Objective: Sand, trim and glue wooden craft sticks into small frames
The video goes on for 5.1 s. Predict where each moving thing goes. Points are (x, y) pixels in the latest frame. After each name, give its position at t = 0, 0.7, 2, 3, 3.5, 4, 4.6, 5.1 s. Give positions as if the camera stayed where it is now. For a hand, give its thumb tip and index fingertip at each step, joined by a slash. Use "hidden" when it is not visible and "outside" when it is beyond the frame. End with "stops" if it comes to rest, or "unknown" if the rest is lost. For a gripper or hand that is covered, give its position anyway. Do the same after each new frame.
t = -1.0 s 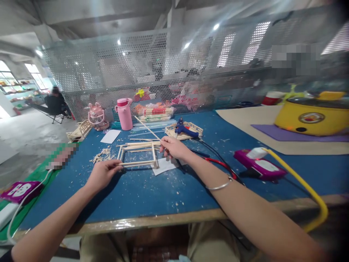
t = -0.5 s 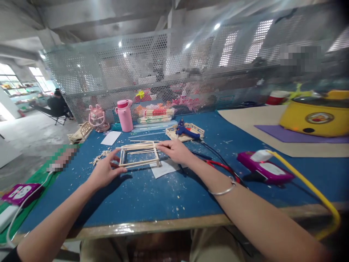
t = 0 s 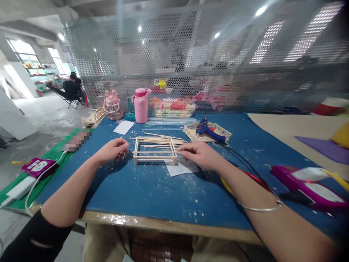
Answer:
rectangular wooden stick frame: (155, 150) (156, 151) (151, 150) (148, 149) (155, 151) stops
white sandpaper piece: (181, 167) (181, 167) (181, 167) (193, 185) stops
left hand: (132, 146)/(128, 150) (135, 155)/(133, 142) (133, 156)/(131, 143) (131, 155)/(129, 144) (135, 150)/(137, 145) (138, 159)/(140, 155) (138, 157)/(139, 156) (138, 158)/(137, 157)
right hand: (179, 153)/(175, 155) (181, 156)/(180, 160) (172, 154)/(168, 156) (189, 169)/(174, 155) (175, 156)/(170, 157) (174, 155)/(169, 157) (173, 155)/(169, 157) (181, 157)/(176, 154)

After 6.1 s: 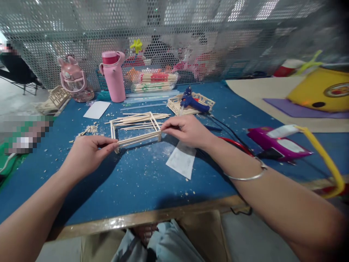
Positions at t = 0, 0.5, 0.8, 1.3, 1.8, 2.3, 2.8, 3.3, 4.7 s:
thin wooden stick: (140, 138) (140, 139) (139, 138) (138, 138) (138, 138) (139, 139) (141, 138) (151, 137) (141, 127)
blue-handled cutting pliers: hidden hidden hidden hidden hidden hidden hidden (208, 127) (206, 117)
left hand: (116, 144)/(118, 144) (116, 144)/(118, 143) (114, 147)/(117, 143) (115, 145)/(115, 145) (114, 144)/(116, 145) (114, 144)/(115, 145) (130, 141)/(130, 138) (148, 138)/(147, 144) (145, 123)/(152, 121)
right hand: (164, 130)/(161, 134) (163, 135)/(163, 138) (163, 134)/(161, 138) (162, 134)/(161, 137) (163, 134)/(161, 137) (165, 133)/(162, 136) (166, 133)/(162, 137) (168, 133)/(162, 136) (216, 114)/(217, 118)

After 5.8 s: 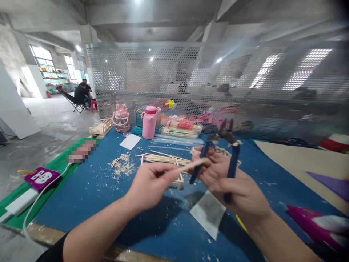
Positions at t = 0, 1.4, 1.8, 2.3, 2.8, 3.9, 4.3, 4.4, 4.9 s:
thin wooden stick: (188, 167) (179, 161) (174, 165) (170, 169) (175, 170) (158, 178) stops
blue-handled cutting pliers: (221, 149) (185, 176) (180, 175) (220, 188) hidden (228, 187) stops
left hand: (180, 171)/(184, 178) (175, 172)/(176, 174) (171, 170)/(170, 184) (169, 175)/(175, 180) (170, 178)/(179, 168) (139, 171)/(138, 161) (140, 173)/(137, 160) stops
right hand: (207, 184)/(195, 152) (195, 193)/(176, 169) (193, 190)/(182, 161) (227, 198)/(218, 183) (198, 178)/(192, 167) (178, 179)/(176, 183) (179, 179)/(175, 182) (182, 179)/(175, 179) (181, 186)/(176, 181)

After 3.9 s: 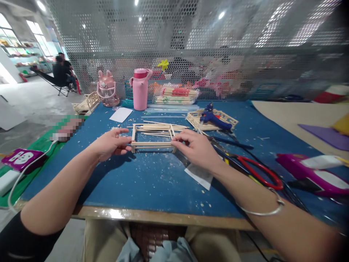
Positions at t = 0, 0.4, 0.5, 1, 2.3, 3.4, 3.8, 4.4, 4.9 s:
left hand: (132, 138)/(131, 130) (134, 141)/(130, 130) (133, 141)/(130, 130) (134, 141)/(131, 131) (135, 140)/(131, 134) (137, 144)/(134, 144) (138, 144)/(134, 143) (137, 145)/(135, 146) (137, 144)/(137, 146)
right hand: (174, 141)/(173, 146) (175, 141)/(171, 145) (178, 141)/(172, 142) (178, 147)/(172, 145) (178, 141)/(176, 145) (188, 140)/(182, 138) (179, 143)/(175, 144) (180, 143)/(175, 144) (176, 144)/(175, 147)

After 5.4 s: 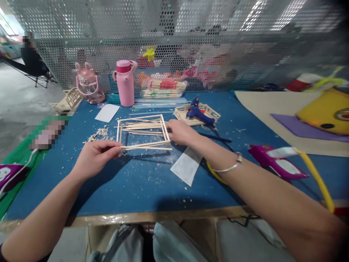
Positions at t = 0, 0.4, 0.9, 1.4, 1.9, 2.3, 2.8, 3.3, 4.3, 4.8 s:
rectangular wooden stick frame: (143, 132) (143, 140) (141, 141) (140, 142) (141, 142) (141, 142) (142, 141) (143, 142) (144, 141) (143, 138)
left hand: (122, 148)/(123, 148) (124, 152)/(126, 153) (125, 151)/(125, 151) (122, 155)/(123, 144) (120, 152)/(120, 148) (122, 151)/(121, 150) (122, 151)/(119, 150) (122, 151)/(119, 150) (140, 150)/(140, 143) (142, 149)/(149, 149)
right hand: (164, 133)/(162, 132) (162, 123)/(159, 123) (165, 149)/(160, 149) (162, 146)/(159, 149) (161, 146)/(160, 149) (161, 146)/(160, 149) (166, 146)/(162, 149) (165, 144)/(162, 149) (166, 146)/(160, 148) (175, 142)/(170, 141)

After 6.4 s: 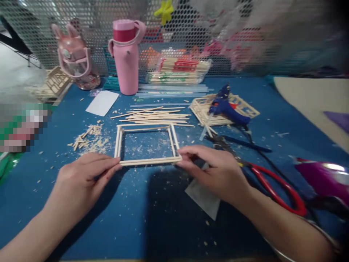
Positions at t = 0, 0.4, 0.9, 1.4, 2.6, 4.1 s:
rectangular wooden stick frame: (147, 144) (148, 146) (148, 146) (148, 144) (144, 151) (137, 153)
thin wooden stick: (150, 161) (150, 162) (150, 163) (150, 160) (145, 167) hidden
thin wooden stick: hidden hidden hidden hidden (173, 108) (145, 170)
left hand: (119, 168)/(123, 163) (118, 168)/(117, 163) (119, 167)/(120, 165) (120, 166)/(122, 163) (118, 161)/(119, 161) (112, 175)/(104, 168)
right hand: (181, 159)/(178, 155) (180, 161)/(176, 161) (179, 164)/(177, 161) (181, 155)/(178, 160) (187, 123)/(189, 138) (190, 166)/(178, 167)

